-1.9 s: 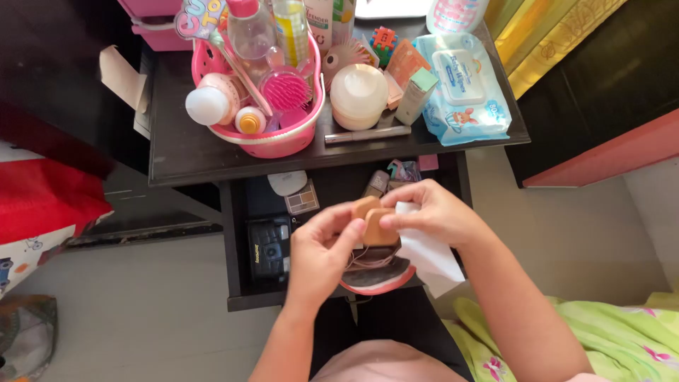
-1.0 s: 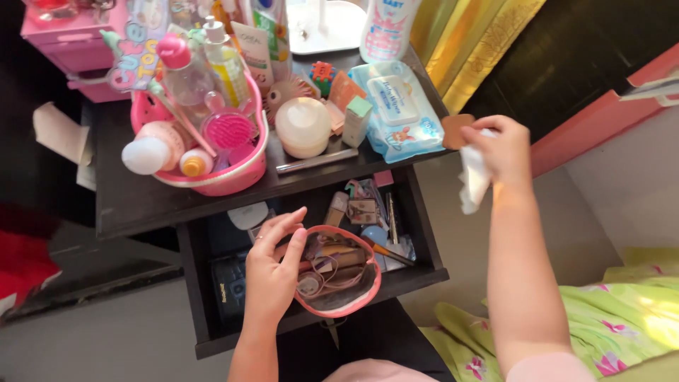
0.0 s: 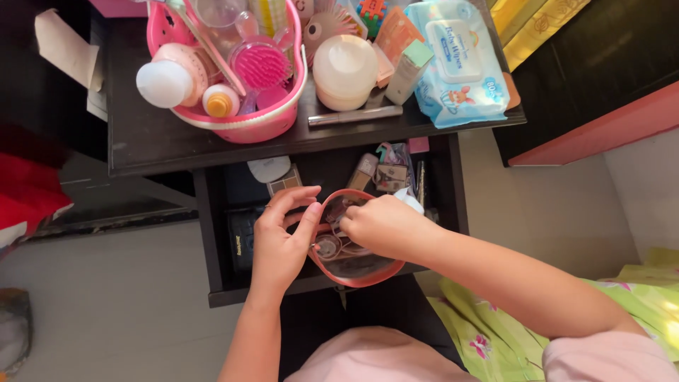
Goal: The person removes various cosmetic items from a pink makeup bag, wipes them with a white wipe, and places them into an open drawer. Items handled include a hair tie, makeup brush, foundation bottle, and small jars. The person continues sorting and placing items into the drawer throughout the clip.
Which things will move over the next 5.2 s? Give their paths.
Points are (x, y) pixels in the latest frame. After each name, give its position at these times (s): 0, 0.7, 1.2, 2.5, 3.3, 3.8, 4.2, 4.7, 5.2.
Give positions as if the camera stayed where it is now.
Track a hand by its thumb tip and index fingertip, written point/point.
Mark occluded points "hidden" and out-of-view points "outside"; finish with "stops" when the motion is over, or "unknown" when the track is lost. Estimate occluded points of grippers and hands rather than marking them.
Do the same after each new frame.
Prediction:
white wipe: (408, 202) (416, 207) (413, 205) (395, 255) (452, 239) (408, 249) (407, 251) (405, 268) (395, 273)
pale pink strap with clips: (342, 227) hidden hidden (335, 180) (350, 135) (359, 179) (358, 189) (343, 181) (319, 169)
pink-trimmed makeup bag: (358, 240) (353, 242) (355, 240) (361, 259) stops
left hand: (321, 205)/(323, 188) (318, 214)/(320, 196) (316, 213)/(319, 195) (312, 169)/(325, 174) (280, 184)/(289, 160) (364, 199)/(378, 195) (378, 208)/(373, 194) (348, 189)/(348, 180) (322, 181)/(326, 168)
right hand: (361, 224)/(358, 227) (354, 228)/(361, 234) (358, 242)/(360, 241) (349, 225)/(348, 160) (435, 167)/(427, 171) (363, 207)/(367, 200) (374, 198)/(375, 205) (366, 201)/(353, 210) (337, 215)/(333, 226)

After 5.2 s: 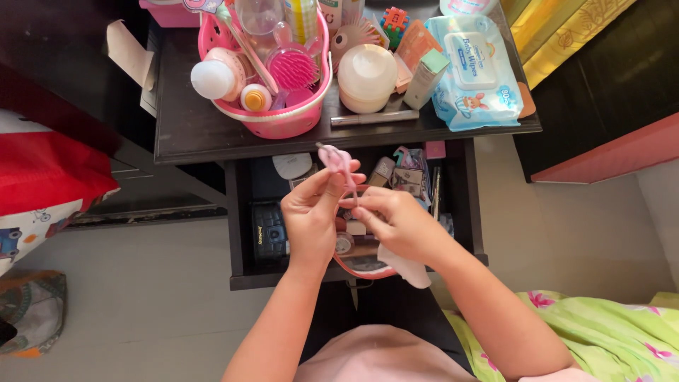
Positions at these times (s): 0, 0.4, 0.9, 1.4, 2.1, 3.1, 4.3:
white wipe: (405, 265) (414, 251) (388, 237) (405, 226) (414, 256) (423, 233) (431, 231)
pale pink strap with clips: (338, 166) (362, 183) (351, 169) (292, 192) (305, 178) (355, 170) (295, 163)
small clear round blush jar: (343, 243) (343, 243) (343, 243) (347, 235) (352, 223) (393, 190) (313, 187)
round coral blush compact: hidden hidden hidden hidden hidden (363, 188) (303, 194)
left hand: (341, 174)/(345, 163) (355, 191)/(361, 187) (345, 188)/(353, 169) (292, 199)/(280, 168) (300, 200)/(317, 194) (358, 193)/(361, 178) (309, 192)/(292, 157)
right hand: (353, 207)/(349, 218) (357, 208)/(351, 206) (351, 188)/(351, 180) (351, 238)/(343, 228) (362, 225)/(357, 204) (398, 194)/(396, 189) (387, 173)/(382, 157)

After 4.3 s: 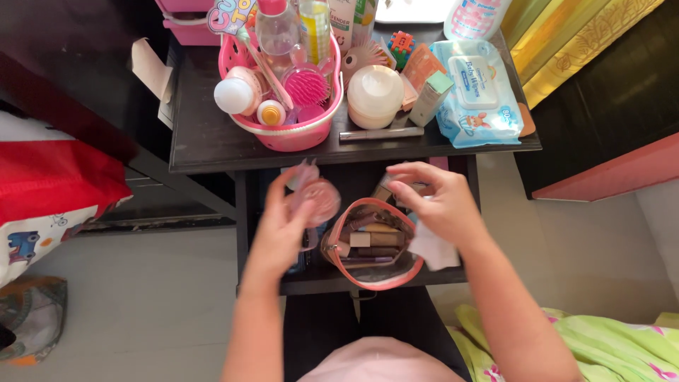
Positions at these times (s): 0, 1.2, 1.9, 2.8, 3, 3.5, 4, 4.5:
white wipe: (433, 244) (332, 215) (368, 172) (375, 198) (386, 186) (394, 174) (381, 174) (410, 199)
pale pink strap with clips: (303, 176) hidden (342, 184) (340, 194) (347, 188) (352, 182) (352, 187) (284, 185)
small clear round blush jar: (320, 199) hidden hidden hidden hidden (386, 199) (369, 206) (288, 196)
round coral blush compact: (310, 206) hidden hidden (351, 210) (358, 209) (362, 202) (357, 208) (284, 197)
left hand: (316, 204)/(301, 170) (345, 215)/(350, 199) (364, 200)/(368, 195) (371, 216)/(360, 219) (383, 224)/(368, 211) (360, 197)/(365, 179) (376, 206)/(369, 181) (304, 198)/(285, 189)
right hand: (391, 187)/(387, 172) (357, 222)/(351, 229) (385, 177)/(374, 188) (364, 207)/(375, 183) (385, 182)/(397, 188) (410, 181)/(399, 175) (393, 168)/(389, 185) (399, 188)/(403, 203)

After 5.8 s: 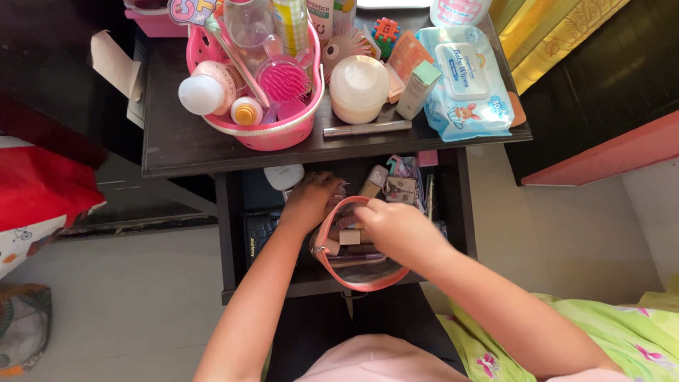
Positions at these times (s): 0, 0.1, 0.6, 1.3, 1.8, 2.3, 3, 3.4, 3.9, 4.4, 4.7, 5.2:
white wipe: hidden hidden (397, 204) (436, 202) (441, 206) (448, 215) (454, 214) (454, 223) (460, 230) (445, 210) (443, 211) (436, 209)
pale pink strap with clips: (337, 193) (339, 187) (336, 186) (326, 176) stops
dark makeup pencil: hidden hidden hidden (383, 224) (386, 222) (395, 246) (386, 208) (388, 213) (397, 221) (385, 207) (380, 209) (368, 204)
left hand: (331, 204)/(340, 183) (331, 203)/(340, 187) (332, 201)/(339, 192) (330, 206)/(339, 192) (324, 206)/(329, 193) (381, 261)/(389, 245) (339, 229)/(339, 221) (334, 227)/(337, 222) (344, 229)/(342, 209) (339, 235)/(313, 217) (337, 233)/(314, 216) (324, 213)/(322, 207)
right hand: (369, 226)/(366, 220) (371, 223)/(364, 214) (393, 215)/(388, 203) (410, 197)/(411, 176) (415, 201)/(418, 174) (423, 208)/(437, 193) (433, 202)/(448, 171) (442, 212)/(454, 150) (448, 226)/(465, 148) (429, 194)/(450, 154) (429, 196)/(446, 157) (416, 195)/(431, 157)

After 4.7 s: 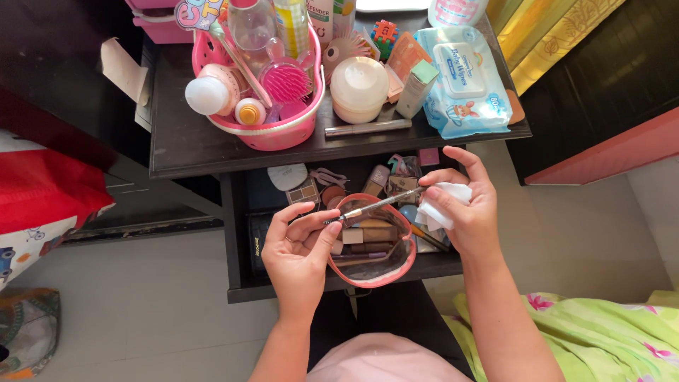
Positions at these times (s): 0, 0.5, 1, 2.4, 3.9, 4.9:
white wipe: (442, 205) (435, 203) (405, 204) hidden (423, 188) (418, 219)
dark makeup pencil: (380, 204) (368, 198) (322, 192) hidden hidden hidden
beige foundation bottle with white cap: (367, 235) (367, 235) (367, 235) hidden (368, 196) (375, 216)
pink-trimmed makeup bag: (369, 240) (369, 240) (369, 240) (376, 239) (383, 247) (383, 247)
left hand: (338, 226)/(315, 210) (325, 207)/(323, 201) (310, 201)/(310, 195) (361, 225)/(359, 200) (364, 217)/(354, 186) (372, 223)/(376, 222)
right hand: (428, 190)/(444, 152) (415, 189)/(430, 152) (375, 197)/(379, 185) (353, 235)/(357, 240) (393, 198)/(383, 166) (400, 201)/(381, 175)

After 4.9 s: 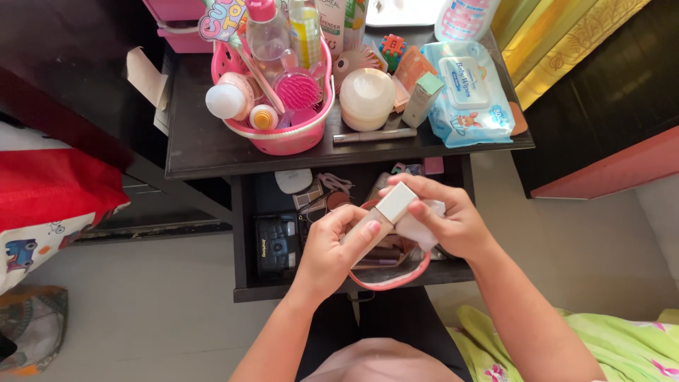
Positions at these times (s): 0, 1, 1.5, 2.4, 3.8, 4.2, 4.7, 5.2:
white wipe: (421, 224) (440, 238) (421, 249) (437, 246) (432, 254) (429, 260) (423, 263) (430, 279)
beige foundation bottle with white cap: (380, 220) (391, 225) (386, 229) (394, 217) (399, 232) (400, 226) (393, 237) (403, 251)
left hand: (377, 226)/(381, 226) (398, 239)/(388, 218) (388, 244)/(357, 230) (375, 240)/(368, 225) (387, 249)/(376, 225) (389, 246)/(377, 211) (393, 251)/(380, 228) (400, 253)/(396, 241)
right hand: (404, 206)/(387, 181) (422, 213)/(419, 194) (413, 228)/(409, 204) (432, 221)/(429, 189) (427, 238)/(431, 206) (419, 237)/(435, 218) (417, 229)/(410, 204) (406, 226)/(386, 211)

